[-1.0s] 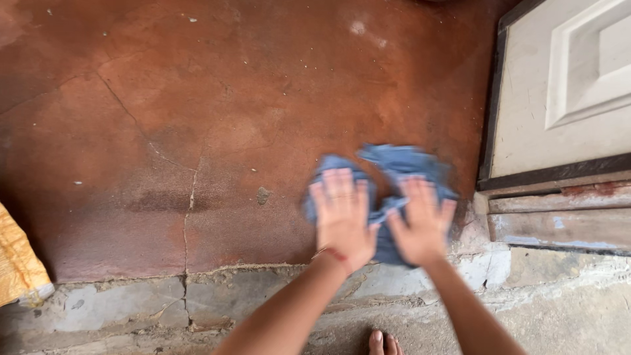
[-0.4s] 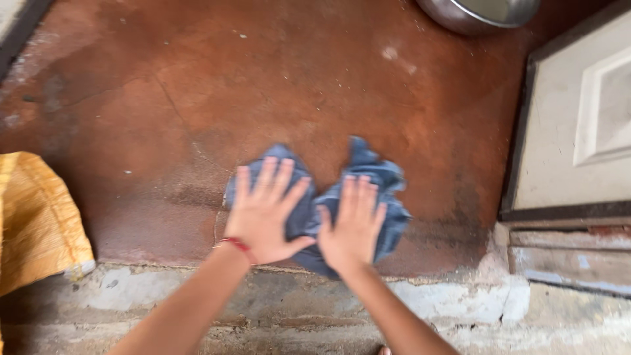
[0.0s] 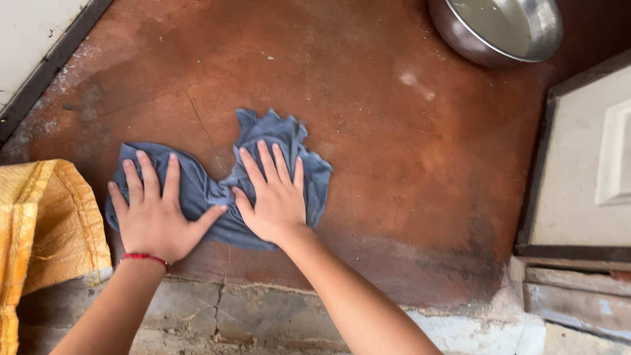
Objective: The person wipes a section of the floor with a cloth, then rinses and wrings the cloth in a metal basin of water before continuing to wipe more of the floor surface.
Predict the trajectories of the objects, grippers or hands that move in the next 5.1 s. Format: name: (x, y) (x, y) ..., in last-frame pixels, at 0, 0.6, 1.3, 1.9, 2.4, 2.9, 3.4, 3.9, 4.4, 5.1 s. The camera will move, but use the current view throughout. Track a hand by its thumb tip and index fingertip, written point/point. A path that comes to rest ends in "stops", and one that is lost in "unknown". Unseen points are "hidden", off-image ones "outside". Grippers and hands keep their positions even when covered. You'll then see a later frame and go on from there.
blue cloth: (222, 192) (186, 79) (197, 51) (309, 185) (336, 170) (403, 155) (396, 109) (233, 209) (432, 178) (434, 131)
left hand: (223, 209)/(170, 155) (180, 89)/(138, 44) (188, 69)/(169, 29) (323, 182)/(307, 143) (293, 146)/(270, 112) (269, 156)/(242, 118) (273, 154)/(242, 110) (179, 145)/(178, 132) (353, 174)/(338, 139) (352, 167)/(348, 134)
right hand: (237, 191)/(245, 149) (194, 75)/(196, 39) (199, 48)/(200, 14) (341, 162)/(313, 139) (382, 153)/(386, 137) (379, 164)/(391, 138) (372, 107)/(387, 88) (213, 243)/(202, 210) (415, 181)/(427, 156) (412, 135)/(428, 113)

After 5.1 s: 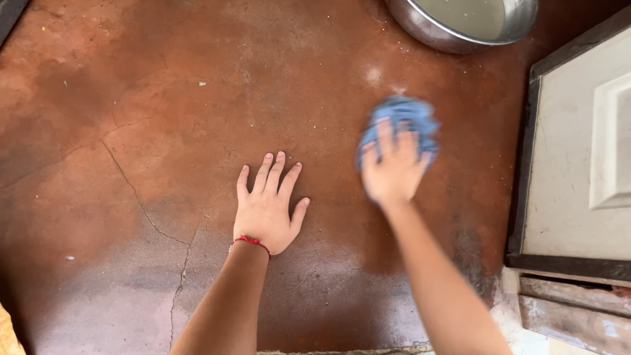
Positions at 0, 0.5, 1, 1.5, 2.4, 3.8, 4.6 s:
blue cloth: (398, 140) (449, 150) (347, 105) (434, 130) (306, 133) (307, 136) (223, 174)
round metal basin: (463, 14) (463, 14) (463, 14) (463, 14) (463, 14) (457, 30) (392, 159)
left hand: (305, 200)/(296, 163) (303, 199)/(295, 163) (305, 200)/(297, 162) (305, 194)/(276, 149) (306, 192)/(308, 151) (321, 200)/(312, 145) (220, 185)/(202, 165)
right hand: (374, 147)/(389, 120) (428, 144)/(448, 123) (324, 114)/(333, 84) (410, 122)/(432, 105) (345, 99)/(350, 77) (419, 120)/(427, 91) (314, 223)/(314, 207)

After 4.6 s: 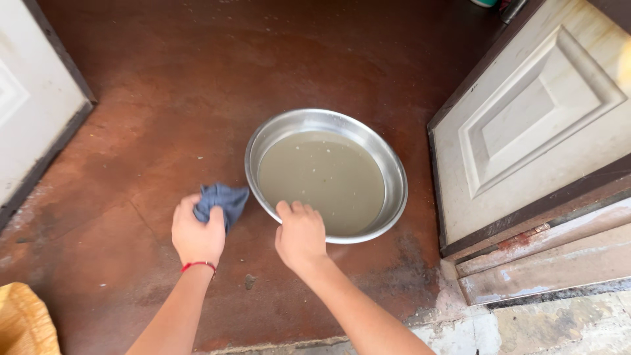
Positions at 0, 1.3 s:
blue cloth: (220, 205) (272, 221)
round metal basin: (326, 176) (262, 232)
left hand: (219, 209)/(206, 198) (251, 274)/(254, 230)
right hand: (285, 228)/(283, 215) (257, 271)/(246, 222)

